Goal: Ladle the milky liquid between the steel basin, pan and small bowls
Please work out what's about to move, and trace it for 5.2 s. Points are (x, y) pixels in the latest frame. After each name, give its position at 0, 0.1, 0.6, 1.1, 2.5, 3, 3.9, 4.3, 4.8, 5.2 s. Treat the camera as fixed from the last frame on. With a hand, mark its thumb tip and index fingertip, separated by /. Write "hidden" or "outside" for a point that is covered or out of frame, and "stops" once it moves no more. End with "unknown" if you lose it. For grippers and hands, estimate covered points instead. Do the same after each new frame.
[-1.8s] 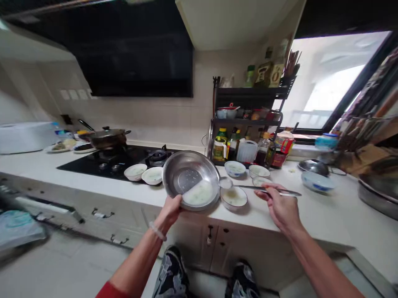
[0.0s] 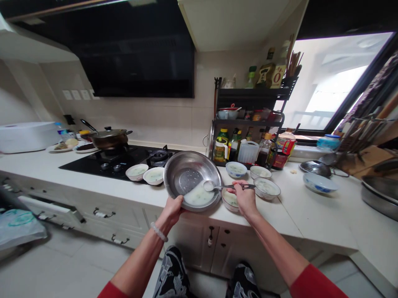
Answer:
long-handled steel ladle: (229, 186) (229, 186) (244, 187) (265, 211) (230, 187) (246, 187) (249, 193) (222, 190) (230, 188) (231, 188)
right hand: (234, 182)/(234, 182) (234, 182)/(235, 183) (252, 183)/(253, 184) (271, 219)/(265, 214) (234, 184)/(235, 184) (252, 184)/(254, 184) (254, 193)/(252, 193) (225, 191)/(222, 192) (235, 183)/(237, 184) (236, 184)/(238, 185)

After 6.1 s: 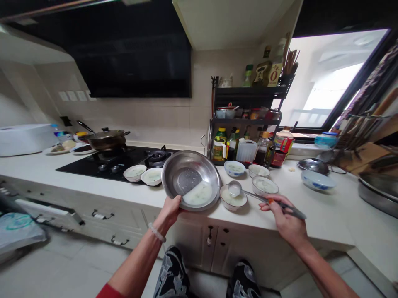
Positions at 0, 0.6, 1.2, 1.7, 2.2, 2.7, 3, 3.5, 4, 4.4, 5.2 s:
long-handled steel ladle: (263, 199) (235, 187) (227, 187) (228, 186) (229, 187) (260, 191) (260, 206) (256, 191) (222, 188) (228, 187) (229, 188)
right hand: (269, 201)/(266, 198) (240, 188)/(237, 187) (232, 183)/(233, 182) (234, 183)/(235, 183) (235, 183)/(237, 184) (265, 188)/(266, 188) (264, 211)/(258, 208) (263, 190)/(261, 189) (227, 187)/(224, 187) (233, 184)/(235, 183) (235, 184)/(237, 185)

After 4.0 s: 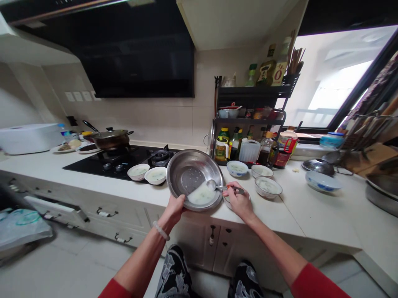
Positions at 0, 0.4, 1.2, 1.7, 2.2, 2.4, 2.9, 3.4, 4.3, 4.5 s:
long-handled steel ladle: (225, 188) (231, 187) (232, 188) (257, 189) (262, 205) (261, 202) (225, 189) (231, 188) (252, 188) (265, 191)
right hand: (230, 187)/(227, 187) (236, 184)/(238, 183) (238, 184)/(240, 185) (264, 184)/(267, 185) (268, 218)/(261, 212) (266, 210)/(262, 205) (227, 191)/(225, 190) (236, 184)/(237, 184) (258, 184)/(261, 184) (271, 187)/(273, 187)

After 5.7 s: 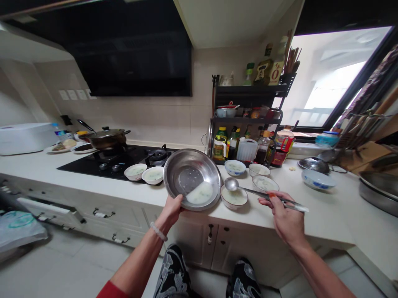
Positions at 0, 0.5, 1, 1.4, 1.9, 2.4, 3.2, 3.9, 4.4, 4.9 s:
long-handled steel ladle: (263, 195) (222, 192) (231, 188) (232, 189) (245, 187) (261, 193) (258, 199) (224, 188) (226, 190) (228, 189)
right hand: (270, 193)/(269, 192) (225, 191)/(222, 191) (236, 184)/(237, 185) (237, 184)/(238, 186) (251, 184)/(253, 184) (266, 190)/(266, 190) (265, 208)/(259, 202) (229, 190)/(225, 190) (231, 186)/(229, 186) (233, 185)/(234, 186)

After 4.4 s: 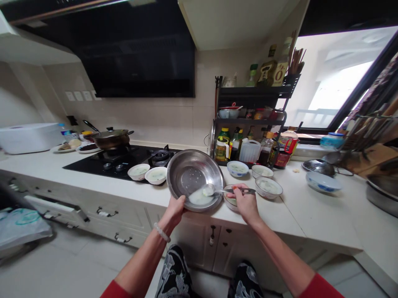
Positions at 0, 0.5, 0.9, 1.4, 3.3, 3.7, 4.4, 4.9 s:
stainless steel basin: (195, 180) (195, 181) (195, 180) (195, 180) hidden (195, 180) (186, 182) (190, 185)
long-handled steel ladle: (229, 191) (231, 191) (253, 187) (265, 206) (228, 206) (230, 207) (234, 207) (244, 209)
right hand: (234, 187)/(232, 187) (236, 186)/(237, 187) (260, 183)/(261, 184) (272, 213)/(266, 209) (233, 208)/(230, 207) (236, 207)/(233, 207) (242, 206)/(236, 209) (252, 206)/(246, 211)

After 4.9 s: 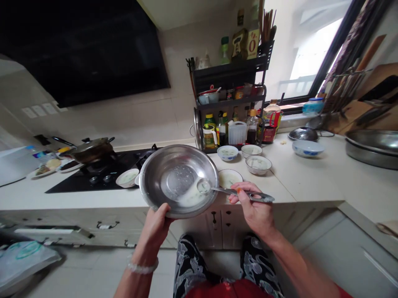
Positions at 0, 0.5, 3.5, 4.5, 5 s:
stainless steel basin: (178, 180) (175, 177) (179, 160) (180, 161) (181, 163)
long-handled steel ladle: (233, 192) (228, 172) (215, 156) (231, 158) (238, 158)
left hand: (172, 211)/(166, 211) (162, 198)/(158, 204) (171, 181)/(170, 179) (173, 183)/(172, 180) (173, 184)/(172, 181)
right hand: (239, 188)/(235, 194) (234, 169)/(230, 171) (225, 162)/(217, 159) (242, 153)/(239, 157) (249, 154)/(246, 157)

